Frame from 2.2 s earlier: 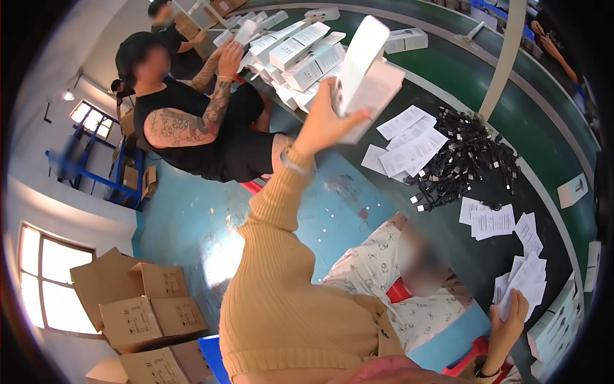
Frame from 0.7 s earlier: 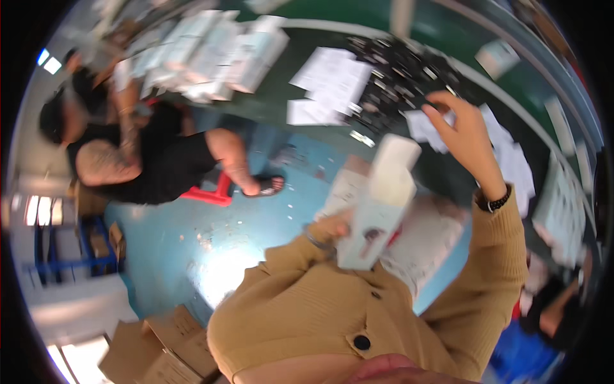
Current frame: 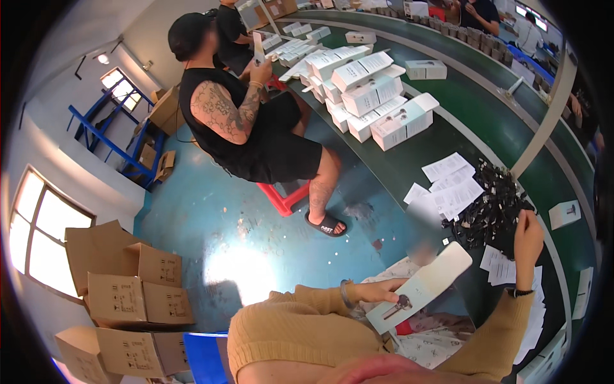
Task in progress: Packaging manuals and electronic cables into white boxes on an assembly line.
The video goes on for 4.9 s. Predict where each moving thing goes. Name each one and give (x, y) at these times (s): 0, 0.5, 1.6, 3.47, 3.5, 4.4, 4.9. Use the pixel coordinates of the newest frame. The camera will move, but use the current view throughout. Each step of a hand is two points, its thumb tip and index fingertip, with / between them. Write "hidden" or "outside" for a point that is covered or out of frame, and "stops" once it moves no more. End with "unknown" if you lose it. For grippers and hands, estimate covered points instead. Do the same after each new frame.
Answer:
white product box: (418, 290) (421, 282) (431, 274) (544, 354) (545, 356) (551, 352) (551, 352)
white paper manual: hidden hidden hidden (517, 332) (517, 332) (520, 325) (526, 342)
coiled black USB cable: (519, 213) (491, 266) (499, 290) hidden hidden hidden hidden
left hand: (396, 301)/(421, 288) (405, 293)/(424, 270) (407, 300)/(424, 266) (458, 240)/(470, 224) (460, 234)/(468, 220) (501, 198)/(503, 196) (440, 158)/(439, 149)
right hand: (526, 212)/(527, 216) (513, 253)/(506, 260) (518, 289)/(511, 293) (542, 353)/(556, 346) (543, 353)/(557, 347) (508, 350)/(514, 342) (533, 357)/(538, 348)

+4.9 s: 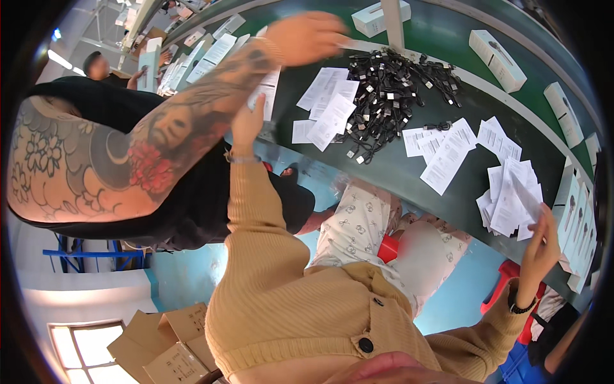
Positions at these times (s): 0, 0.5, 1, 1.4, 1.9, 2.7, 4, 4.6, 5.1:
white product box: (266, 88) (331, 156) (387, 209) (368, 193) (308, 161) (312, 152) (551, 198) (561, 205) (561, 205)
white paper manual: (527, 197) (489, 184) hidden hidden hidden hidden hidden hidden hidden
coiled black USB cable: (437, 126) (437, 126) (437, 126) (444, 123) (492, 139) (485, 188) hidden hidden hidden
left hand: (283, 90)/(279, 82) (314, 211)/(320, 165) (343, 255)/(365, 207) (336, 244)/(355, 206) (282, 203)/(301, 175) (312, 203)/(313, 156) (359, 119)/(355, 117) (276, 82)/(286, 71) (292, 180)/(310, 157)
right hand: (541, 215)/(541, 201) (518, 213)/(520, 196) (410, 205)/(402, 178) (450, 131)/(445, 118) (496, 149)/(499, 141) (485, 187)/(478, 175) (557, 192)/(572, 176) (562, 235)/(580, 207) (543, 279)/(569, 254)

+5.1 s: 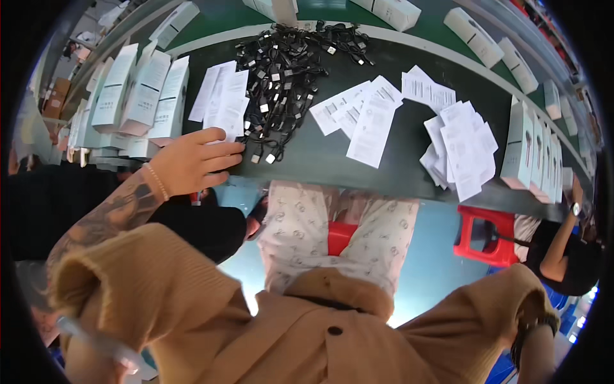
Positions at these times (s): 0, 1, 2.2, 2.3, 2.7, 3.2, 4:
white product box: (146, 91) (147, 82) (336, 222) (323, 216) (302, 205) (315, 206) (504, 139)
white paper manual: (463, 161) (481, 155) (347, 233) (328, 244) hidden hidden hidden
left hand: (199, 210)/(209, 177) (162, 114)/(132, 89) (322, 277)/(327, 218) (313, 269)/(314, 215) (296, 262)/(298, 209) (308, 246)/(296, 202) (362, 251)/(353, 169)
right hand: (530, 230)/(553, 197) (496, 187)/(494, 168) (374, 251)/(358, 240) (345, 254)/(334, 236) (291, 113)/(308, 114) (354, 137)/(351, 126) (508, 154)/(524, 142)

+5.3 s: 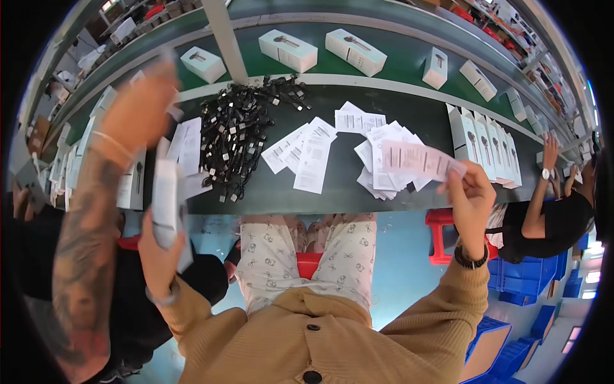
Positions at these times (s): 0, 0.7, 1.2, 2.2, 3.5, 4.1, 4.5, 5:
white product box: (170, 211) (290, 246) (273, 231) (304, 219) (467, 148) stops
white product box: hidden (156, 142) (156, 142) (156, 142) (165, 133) (299, 183) (331, 232) (327, 232)
white paper manual: (422, 160) (307, 244) (273, 243) hidden hidden hidden hidden hidden
white paper manual: hidden (385, 157) (385, 157) (385, 157) (390, 152) (344, 275) (343, 263) (341, 237)
coiled black USB cable: hidden hidden (268, 129) (305, 247) hidden hidden hidden hidden
left hand: (182, 232)/(161, 207) (280, 293)/(276, 246) (275, 279)/(263, 234) (319, 276)/(295, 222) (156, 161)/(140, 135) (293, 237)/(254, 193) (319, 279)/(300, 211) (319, 281)/(315, 226)
right hand: (451, 174)/(450, 164) (331, 241)/(317, 237) (267, 134)/(278, 126) (309, 281)/(322, 232) (412, 188)/(401, 166) (360, 274)/(357, 272) (369, 253)/(363, 246) (347, 243)/(336, 230)

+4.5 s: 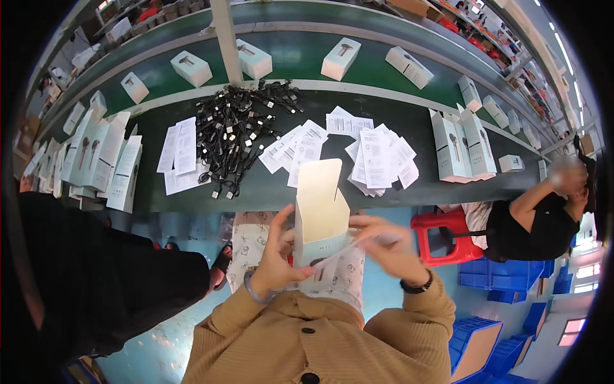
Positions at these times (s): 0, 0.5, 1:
white product box: (321, 226) (316, 227) (281, 227)
white paper manual: (336, 253) (332, 228) hidden
left hand: (313, 270)/(290, 206) (311, 275)/(304, 221) (279, 263)/(265, 222)
right hand: (360, 243)/(354, 236) (339, 233)/(327, 221) (305, 110)/(313, 107)

